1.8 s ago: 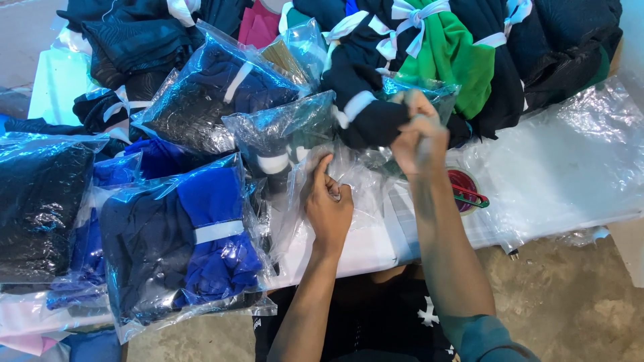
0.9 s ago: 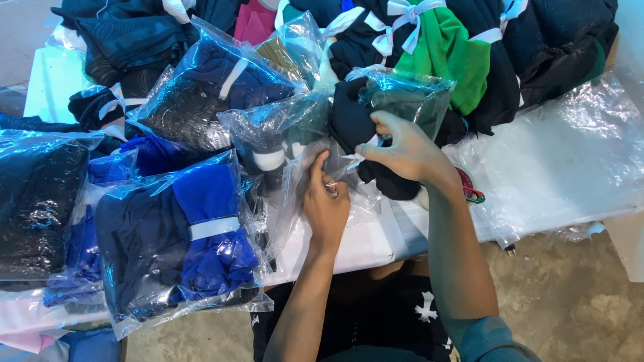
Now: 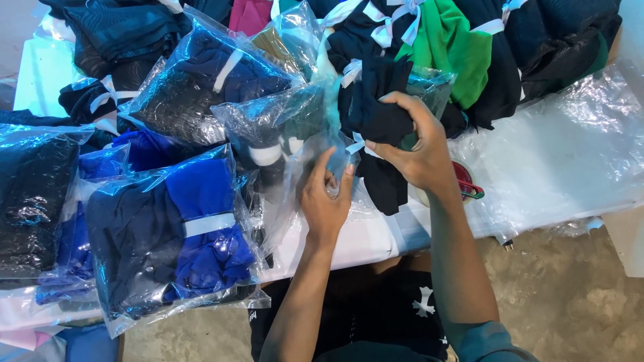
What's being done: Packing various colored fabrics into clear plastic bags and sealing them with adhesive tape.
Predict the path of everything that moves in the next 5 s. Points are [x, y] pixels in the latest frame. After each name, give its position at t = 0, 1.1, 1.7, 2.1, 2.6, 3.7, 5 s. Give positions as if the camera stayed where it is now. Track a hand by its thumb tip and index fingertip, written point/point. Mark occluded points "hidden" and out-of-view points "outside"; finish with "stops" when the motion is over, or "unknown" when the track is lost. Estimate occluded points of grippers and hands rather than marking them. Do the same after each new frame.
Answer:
black fabric bundle with white tie: [378, 131] [360, 165] [356, 181] [369, 180] [382, 186] [362, 190] [360, 170]
clear plastic bag: [317, 186] [309, 187] [306, 183] [310, 182] [321, 173] [382, 98] [357, 152]
left hand: [350, 168]/[336, 150] [337, 178]/[338, 174] [334, 173]/[331, 174] [335, 171]/[337, 168] [354, 179]/[342, 164] [326, 173]/[317, 165] [356, 174]/[351, 146]
right hand: [365, 146]/[382, 99] [377, 172]/[350, 138] [384, 177]/[343, 161] [393, 180]/[353, 152] [397, 177]/[365, 142] [387, 156]/[386, 137] [386, 187]/[387, 176]

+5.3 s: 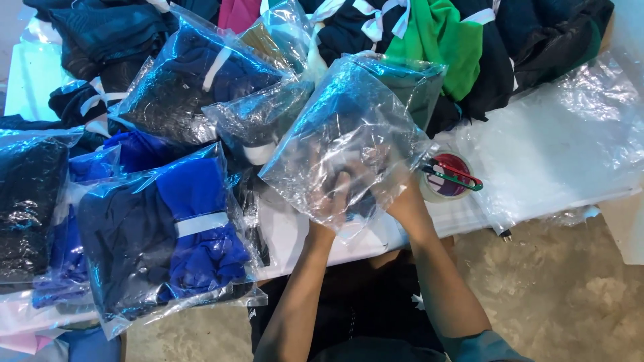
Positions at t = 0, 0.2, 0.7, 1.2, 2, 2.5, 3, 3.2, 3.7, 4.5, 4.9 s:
black fabric bundle with white tie: [352, 161] [351, 159] [360, 151] [362, 137] [352, 141] [338, 136] [343, 132] [350, 137] [362, 129] [363, 178] [345, 177]
clear plastic bag: [347, 143] [351, 143] [354, 136] [362, 132] [372, 138] [353, 136] [369, 132] [381, 137] [385, 129] [370, 168] [342, 179]
left hand: [346, 179]/[322, 152] [348, 177]/[331, 156] [347, 177]/[338, 156] [347, 185]/[345, 168] [353, 186]/[346, 173] [337, 175]/[322, 159] [355, 182]/[351, 167] [362, 194]/[357, 172] [316, 189]/[327, 169] [302, 178]/[333, 168] [294, 171]/[331, 158]
right hand: [394, 196]/[394, 186] [397, 197]/[397, 188] [401, 201]/[402, 193] [411, 200]/[411, 194] [410, 199]/[410, 197] [413, 192]/[413, 192] [411, 188]/[410, 192] [405, 179]/[403, 184] [387, 149]/[386, 161] [386, 164]/[385, 169] [375, 171]/[371, 176]

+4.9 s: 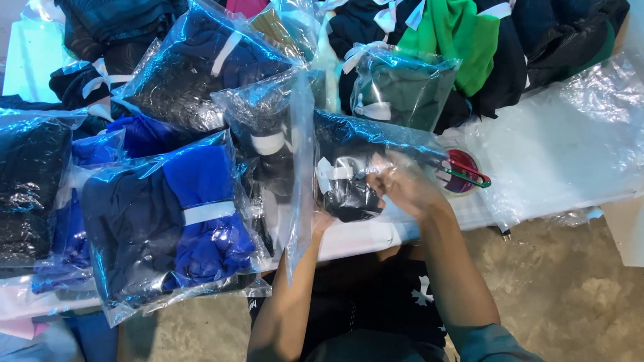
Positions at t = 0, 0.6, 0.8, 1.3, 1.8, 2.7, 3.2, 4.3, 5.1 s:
black fabric bundle with white tie: [350, 169] [335, 157] [336, 150] [332, 152] [320, 136] [330, 150] [329, 151] [328, 148] [332, 155]
clear plastic bag: [347, 171] [333, 162] [329, 154] [329, 155] [320, 145] [335, 153] [334, 151] [338, 154] [352, 160]
left hand: [298, 161]/[335, 149] [292, 163]/[337, 154] [291, 162]/[340, 154] [277, 154]/[328, 143] [285, 164]/[324, 149] [293, 165]/[322, 149] [313, 167]/[334, 142] [287, 192]/[301, 175] [285, 198]/[298, 183]
right hand: [381, 163]/[377, 168] [380, 148]/[365, 172] [375, 155]/[357, 163] [380, 171]/[364, 169] [354, 187]/[335, 161] [360, 166]/[356, 189] [366, 165]/[358, 164] [396, 138]/[385, 151] [375, 176]/[361, 130]

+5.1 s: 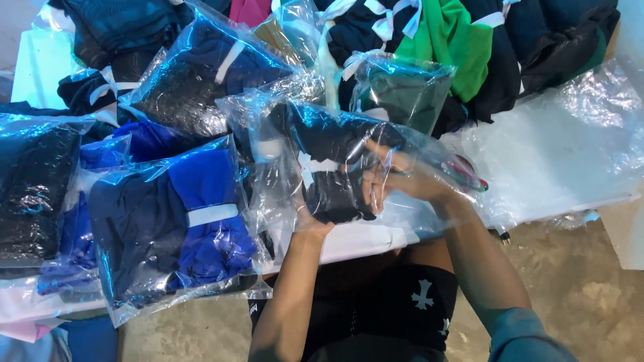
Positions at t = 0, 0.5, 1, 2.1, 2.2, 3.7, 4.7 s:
black fabric bundle with white tie: [332, 161] [319, 165] [322, 168] [314, 159] [312, 162] [297, 178] [312, 182]
clear plastic bag: [352, 166] [345, 168] [350, 173] [357, 165] [361, 171] [343, 182] [363, 186]
left hand: [286, 204]/[299, 189] [289, 206]/[301, 192] [288, 203]/[299, 190] [289, 212]/[299, 200] [290, 212]/[298, 200] [306, 187]/[315, 175] [311, 187]/[328, 176]
right hand: [374, 181]/[360, 137] [400, 161]/[378, 141] [386, 187]/[360, 140] [378, 191]/[352, 135] [377, 192]/[350, 137] [363, 174]/[345, 169] [436, 152]/[414, 150]

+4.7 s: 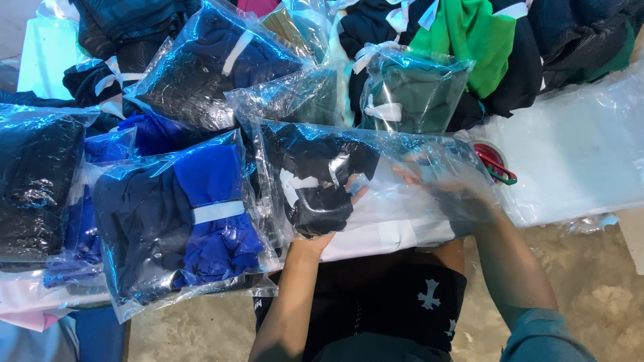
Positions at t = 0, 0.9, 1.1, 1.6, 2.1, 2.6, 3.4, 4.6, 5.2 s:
black fabric bundle with white tie: [318, 179] [316, 180] [318, 180] [321, 180] [315, 182] [329, 182] [325, 182] [319, 188] [309, 203]
clear plastic bag: [370, 183] [367, 186] [367, 185] [367, 185] [359, 184] [368, 186] [366, 186] [360, 184] [340, 204]
left hand: [317, 185]/[334, 173] [306, 218]/[314, 200] [305, 223]/[311, 204] [306, 238]/[306, 214] [323, 237]/[315, 210] [346, 220]/[327, 190] [386, 210]/[389, 211] [374, 187]/[355, 158] [359, 175]/[354, 147]
right hand: [445, 149]/[422, 146] [409, 181]/[394, 197] [392, 183]/[372, 178] [367, 198]/[349, 170] [403, 171]/[374, 164] [384, 197]/[370, 171] [390, 196]/[366, 152] [459, 130]/[446, 127] [367, 170]/[359, 162]

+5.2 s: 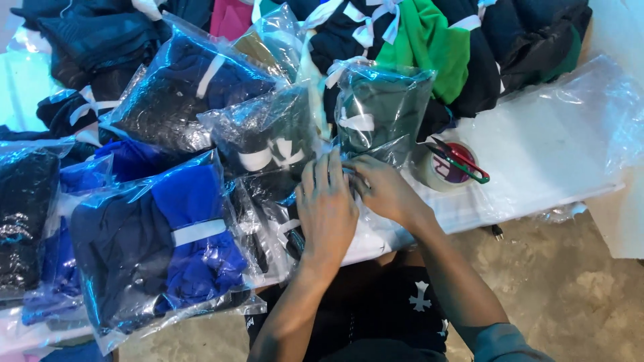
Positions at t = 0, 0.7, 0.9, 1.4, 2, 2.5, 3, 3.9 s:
bagged dark green fabric: [382, 113] [376, 113] [369, 107] [389, 98] [393, 61] [348, 89] [333, 78] [327, 75]
left hand: [344, 180]/[337, 153] [360, 168]/[342, 149] [361, 170]/[340, 148] [363, 169]/[338, 137] [359, 169]/[348, 148] [366, 171]/[337, 140] [375, 178]/[359, 135] [363, 158]/[342, 123]
right hand: [351, 174]/[344, 167] [385, 128]/[416, 97] [378, 131]/[407, 88] [396, 109]/[417, 100] [416, 92]/[428, 90] [385, 107]/[399, 91] [368, 114]/[371, 90] [383, 124]/[386, 108]

